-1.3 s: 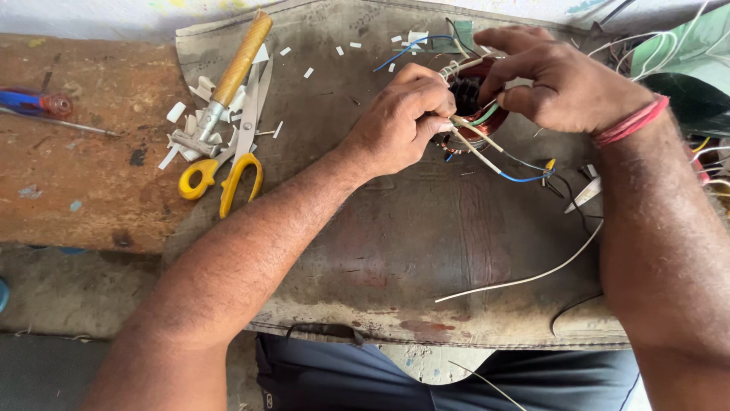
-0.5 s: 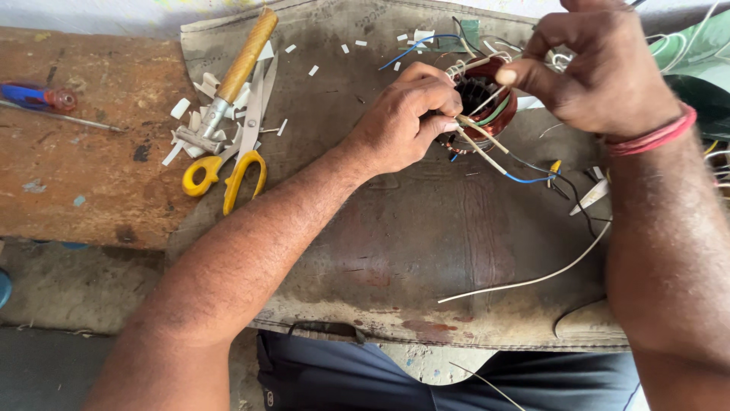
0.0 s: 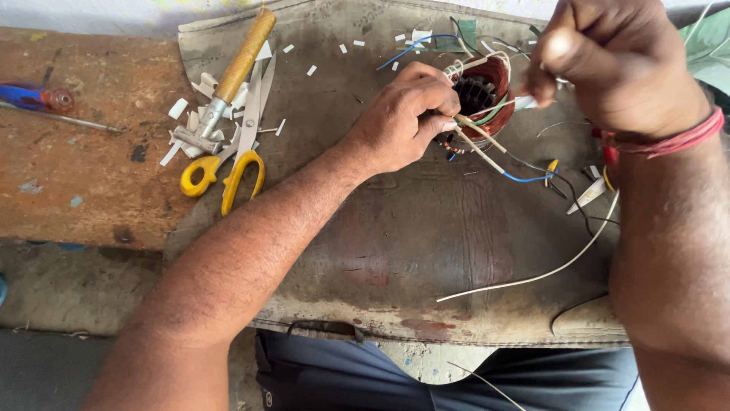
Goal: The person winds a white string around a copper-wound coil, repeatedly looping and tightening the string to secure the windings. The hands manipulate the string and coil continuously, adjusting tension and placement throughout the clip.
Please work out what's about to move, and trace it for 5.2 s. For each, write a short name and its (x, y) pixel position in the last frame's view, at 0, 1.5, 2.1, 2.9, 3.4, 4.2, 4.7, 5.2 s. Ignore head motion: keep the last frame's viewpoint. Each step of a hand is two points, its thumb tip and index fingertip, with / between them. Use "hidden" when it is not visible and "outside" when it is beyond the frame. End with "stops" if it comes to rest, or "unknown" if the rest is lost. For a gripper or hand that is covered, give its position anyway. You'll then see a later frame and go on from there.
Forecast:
white string: (495, 107) (480, 102) (485, 94) (486, 94) (484, 92) (484, 96) stops
left hand: (452, 124)/(448, 114) (457, 164)/(450, 114) (458, 152)/(462, 112) (459, 163)/(470, 95) (477, 134)/(452, 125) (451, 119)/(460, 112) (454, 150)/(464, 96) (464, 154)/(460, 122)
right hand: (546, 40)/(544, 61) (468, 24)/(489, 52) outside/(506, 30) outside/(509, 24) (497, 2)/(508, 33) outside/(516, 37) outside/(511, 35) (505, 11)/(515, 26)

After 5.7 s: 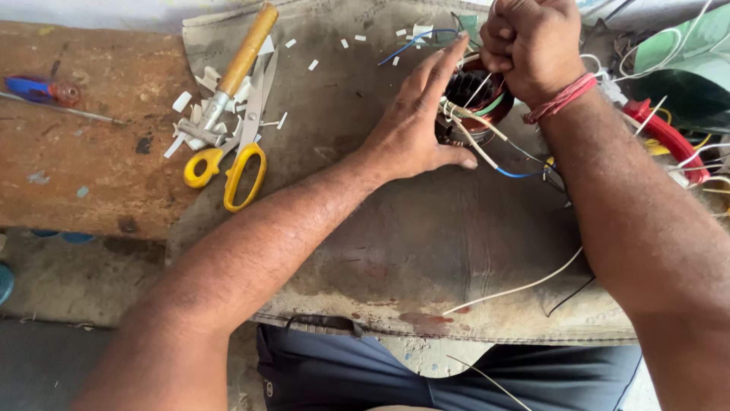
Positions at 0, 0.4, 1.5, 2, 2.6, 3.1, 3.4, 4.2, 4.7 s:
copper-wound stator coil: (474, 98) (475, 96) (469, 95) (474, 81) (474, 90) (476, 88) (479, 87) (485, 92) (473, 91)
white string: (478, 90) (478, 90) (473, 88) (563, 78) (541, 97) (546, 94) (545, 93) (561, 79) (562, 89)
left hand: (475, 166)/(463, 39) (469, 144)/(472, 25) (451, 112)/(446, 105) (470, 115)/(454, 101) (469, 128)/(474, 89) (488, 119)/(468, 102) (489, 116)/(486, 105) (509, 102)/(517, 83) (440, 115)/(454, 94)
right hand: (504, 3)/(513, 17) outside/(514, 12) outside/(508, 18) (431, 104)/(448, 119) (415, 186)/(433, 177) (415, 190)/(429, 179) (414, 187)/(429, 178) (416, 184)/(427, 174) (412, 185)/(435, 174)

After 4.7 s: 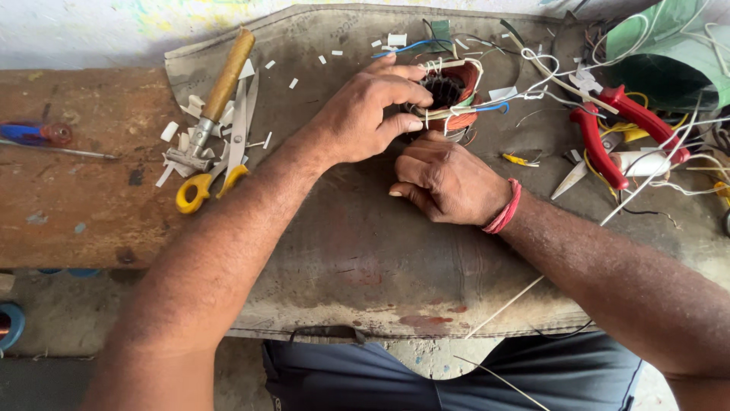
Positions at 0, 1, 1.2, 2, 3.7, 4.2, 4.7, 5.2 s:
copper-wound stator coil: (443, 99) (439, 106) (427, 112) (449, 94) (431, 101) stops
white string: (527, 91) (453, 73) (525, 84) (511, 93) (485, 107) (475, 136) (436, 204) (441, 149)
left hand: (415, 125)/(425, 104) (425, 122)/(415, 115) (425, 122)/(405, 113) (417, 112)/(418, 103) (386, 154)/(420, 140) (402, 174)/(403, 173) (407, 192)/(408, 134) (406, 175)/(394, 184)
right hand: (392, 197)/(412, 185) outside/(452, 6) (394, 28)/(399, 52) (380, 143)/(403, 151) (381, 220)/(399, 207) unknown

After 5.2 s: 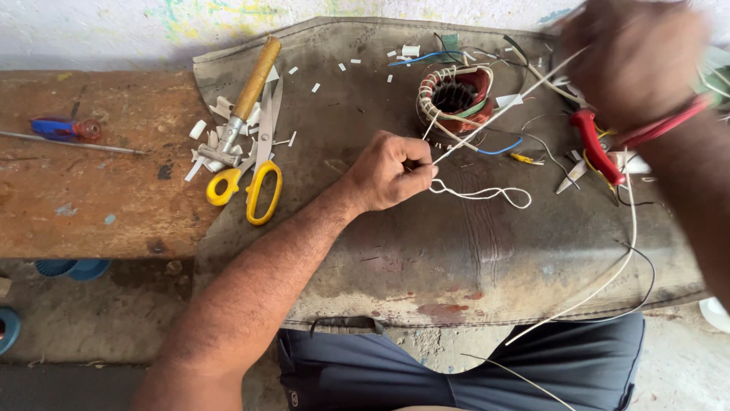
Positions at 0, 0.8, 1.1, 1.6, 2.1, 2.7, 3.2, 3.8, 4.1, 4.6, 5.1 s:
white string: (468, 143) (478, 185) (423, 173) (455, 182) (441, 193) (430, 167) (455, 173) (449, 171) (449, 172) (432, 159) (433, 153)
left hand: (431, 169)/(419, 177) (438, 168)/(439, 149) (427, 133)/(436, 156) (417, 117)/(432, 149) (420, 116)/(444, 137) (436, 143)/(419, 161) (420, 120)/(419, 129) (426, 133)/(431, 139) stops

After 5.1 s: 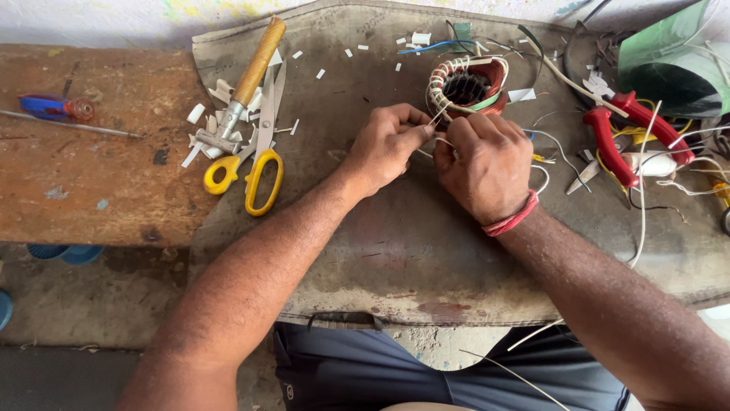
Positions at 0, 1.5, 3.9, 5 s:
white string: (433, 148) (437, 158) (468, 164) (452, 109)
left hand: (429, 128)/(430, 133) (441, 119)/(439, 129) (448, 130)/(438, 127) (443, 124)/(434, 126)
right hand: (446, 141)/(463, 148) (444, 161)/(445, 140) unknown

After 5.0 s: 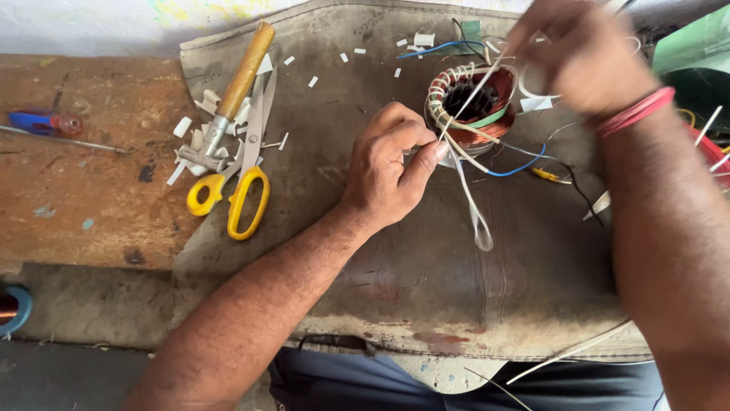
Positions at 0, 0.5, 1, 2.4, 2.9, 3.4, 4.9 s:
white string: (459, 120) (451, 122) (475, 104) (474, 98) (458, 110) (516, 89) (486, 88)
left hand: (443, 143)/(434, 145) (440, 143)/(431, 142) (442, 144)/(433, 147) (444, 130)/(448, 122) (449, 131)/(446, 126) (446, 120)/(441, 118) (451, 131)/(444, 120)
right hand: (545, 38)/(550, 40) (494, 95)/(498, 101) (573, 30)/(576, 25) (488, 73)/(483, 88) (460, 95)/(473, 104) (445, 182)/(443, 169) (534, 52)/(525, 54)

